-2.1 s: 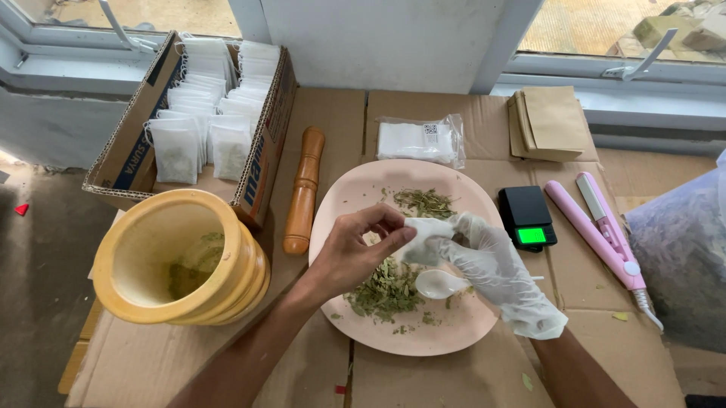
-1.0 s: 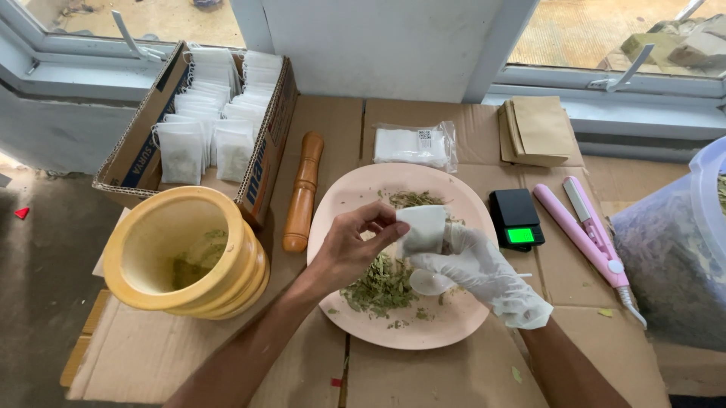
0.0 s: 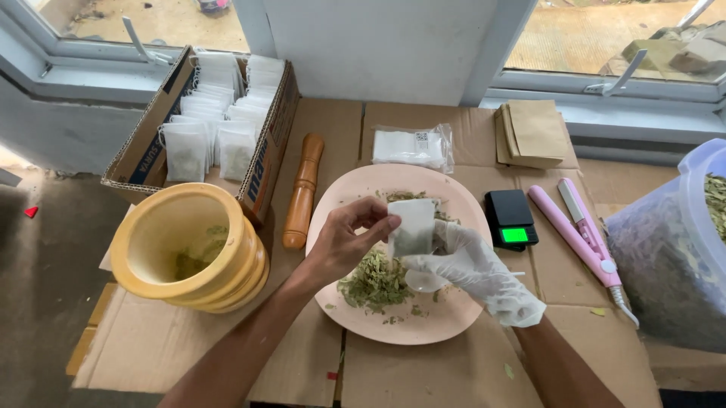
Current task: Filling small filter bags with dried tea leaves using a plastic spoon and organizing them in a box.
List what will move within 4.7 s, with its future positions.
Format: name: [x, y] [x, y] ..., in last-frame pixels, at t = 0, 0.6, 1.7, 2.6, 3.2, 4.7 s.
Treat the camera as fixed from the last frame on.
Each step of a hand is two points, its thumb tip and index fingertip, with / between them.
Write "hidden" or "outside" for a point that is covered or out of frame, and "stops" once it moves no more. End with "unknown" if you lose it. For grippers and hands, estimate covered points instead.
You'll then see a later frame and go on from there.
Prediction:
white filter bag filled with tea leaves: [411, 227] [412, 230] [490, 198] [525, 195] [523, 195] [185, 160]
left hand: [397, 224]/[394, 228] [402, 239]/[404, 229] [475, 209]/[476, 181] [502, 193]/[507, 176] [479, 187]/[484, 162] [179, 182]/[179, 92]
right hand: [399, 268]/[405, 242] [402, 253]/[406, 235] [485, 190]/[493, 163] [532, 183]/[545, 171] [532, 180]/[543, 170] [188, 152]/[193, 151]

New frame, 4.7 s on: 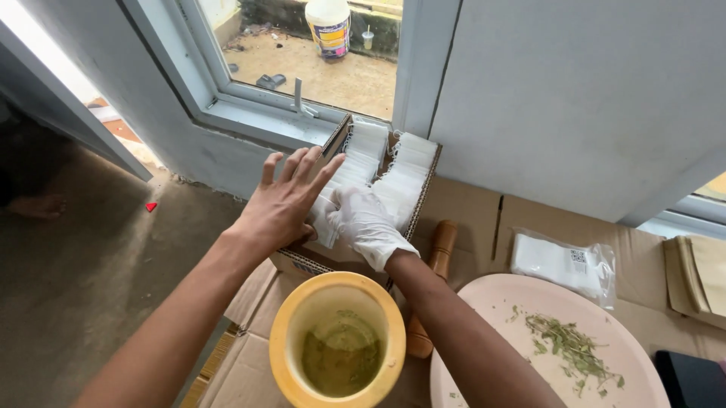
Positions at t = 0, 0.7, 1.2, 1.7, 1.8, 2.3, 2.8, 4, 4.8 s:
left hand: [306, 238]/[337, 157] [310, 245]/[331, 162] [314, 237]/[330, 166] [322, 204]/[324, 196] [321, 205]/[323, 192] [310, 194]/[322, 187] [318, 260]/[351, 173] [310, 252]/[344, 175] [497, 229]/[531, 170]
right hand: [326, 213]/[327, 210] [346, 211]/[343, 196] [345, 206]/[342, 184] [349, 195]/[364, 184] [346, 197]/[367, 186] [343, 196]/[346, 194] [368, 218]/[369, 180] [368, 219]/[360, 198] [623, 248]/[619, 251]

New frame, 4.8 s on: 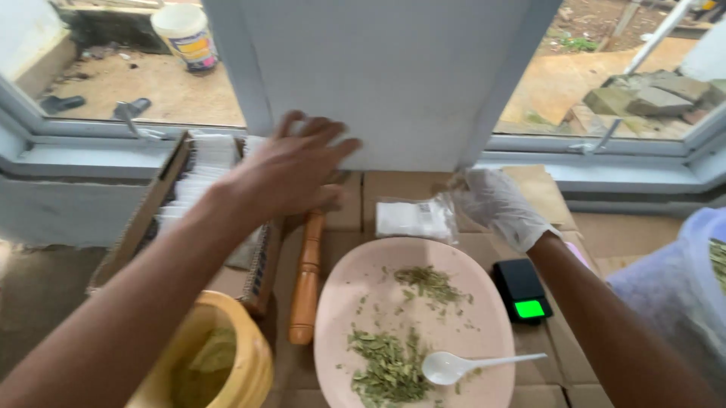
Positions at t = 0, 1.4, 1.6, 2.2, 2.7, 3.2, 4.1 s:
empty white filter bag: hidden [476, 202] [480, 218] [419, 317] [424, 329] [422, 325] [429, 332]
left hand: [344, 206]/[355, 147] [440, 241]/[438, 196] [486, 246]/[449, 191] [419, 321]/[416, 290] [440, 339]/[443, 331] [434, 329]/[436, 330] [434, 331]/[444, 328]
right hand: [453, 192]/[454, 195] [482, 192]/[486, 187] [497, 212]/[498, 199] [443, 329]/[439, 321] [440, 334]/[440, 325] [437, 334]/[435, 313] [432, 338]/[431, 300]

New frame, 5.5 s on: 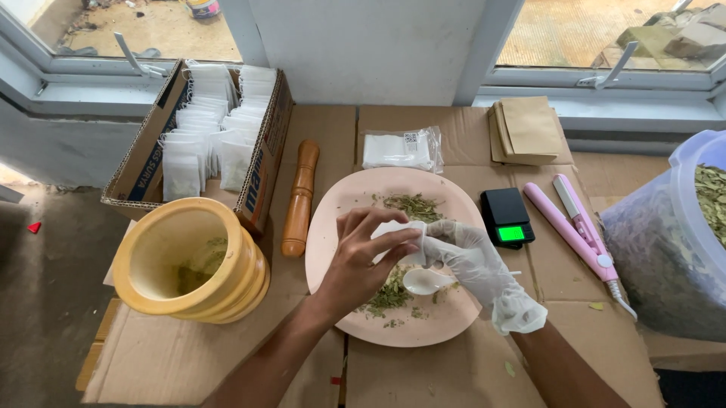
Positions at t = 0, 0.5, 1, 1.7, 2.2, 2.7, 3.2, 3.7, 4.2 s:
empty white filter bag: [399, 239] [404, 241] [408, 239] [402, 234] [360, 217] [350, 215] [353, 212] [354, 213] [354, 218]
white plastic spoon: [437, 280] [437, 280] [437, 280] [438, 283] [418, 237] [410, 222] [386, 232] [383, 254] [412, 268]
left hand: [414, 248]/[419, 237] [413, 247]/[417, 233] [406, 241]/[413, 237] [396, 232]/[401, 228] [357, 216]/[358, 215] [346, 216]/[345, 208] [347, 209]/[348, 209] [348, 210]/[350, 210] [349, 215]/[351, 213]
right hand: [417, 242]/[414, 234] [416, 245]/[415, 233] [419, 242]/[422, 234] [461, 285]/[462, 262] [445, 255]/[441, 240] [471, 301]/[420, 232] [394, 240]/[399, 223] [400, 249]/[401, 240] [424, 271]/[424, 255]

